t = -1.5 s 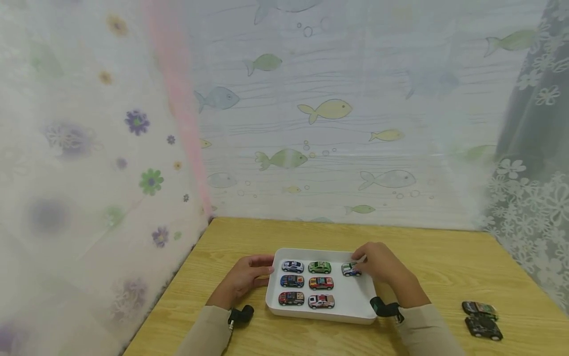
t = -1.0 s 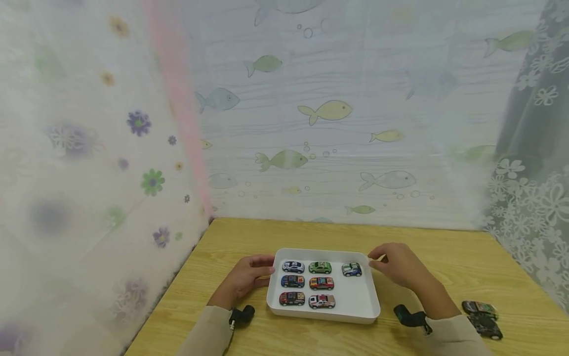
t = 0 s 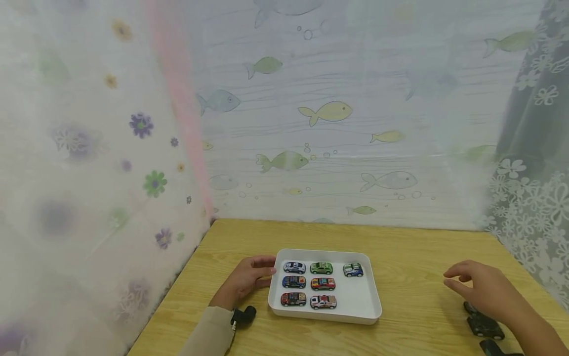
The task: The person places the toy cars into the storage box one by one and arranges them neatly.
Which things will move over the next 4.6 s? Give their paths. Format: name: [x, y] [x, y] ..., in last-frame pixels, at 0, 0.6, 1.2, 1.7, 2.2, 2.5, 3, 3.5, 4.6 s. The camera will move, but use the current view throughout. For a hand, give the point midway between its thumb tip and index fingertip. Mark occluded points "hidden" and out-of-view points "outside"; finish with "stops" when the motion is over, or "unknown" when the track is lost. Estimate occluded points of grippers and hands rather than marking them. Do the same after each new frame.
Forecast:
dark green toy car: [469, 308] [469, 308] [479, 308] [467, 303] [451, 296] [442, 294] [424, 291] [410, 289] [393, 286]
black toy car: [485, 326] [485, 326] [473, 325] stops
right hand: [441, 280] [481, 304] [479, 312] [467, 304] [451, 296] [442, 293] [425, 289] [410, 287] [394, 287]

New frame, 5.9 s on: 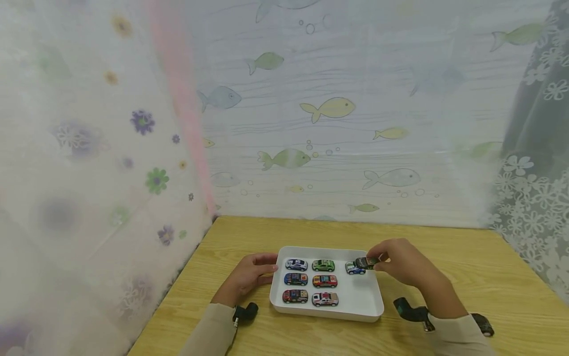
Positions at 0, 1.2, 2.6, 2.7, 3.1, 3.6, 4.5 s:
dark green toy car: [366, 263] [357, 277] [357, 283] stops
right hand: [368, 265] [357, 278] [358, 282] [357, 282] [360, 276] [379, 274] [443, 299]

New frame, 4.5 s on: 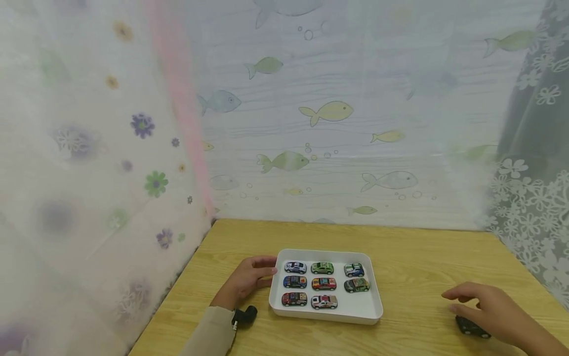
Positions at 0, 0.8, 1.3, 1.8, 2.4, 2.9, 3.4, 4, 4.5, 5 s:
black toy car: [473, 326] [473, 324] [472, 323] [462, 315] [440, 303] [420, 293] [397, 281] [376, 281] [370, 287] [368, 293]
right hand: [442, 300] [462, 322] [461, 322] [453, 312] [434, 300] [411, 291] [393, 281] [370, 282] [364, 286] [362, 291]

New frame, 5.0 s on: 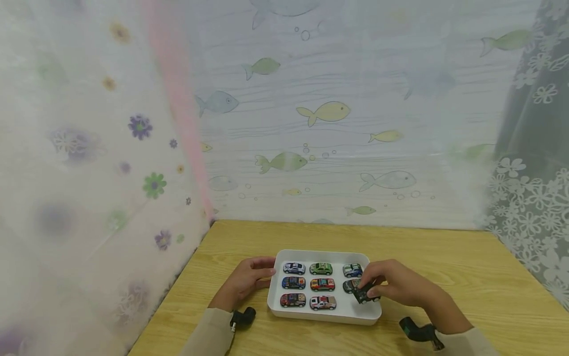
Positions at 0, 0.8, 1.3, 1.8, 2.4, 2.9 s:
black toy car: [366, 293] [361, 299] [361, 304] stops
right hand: [361, 292] [353, 297] [354, 303] stops

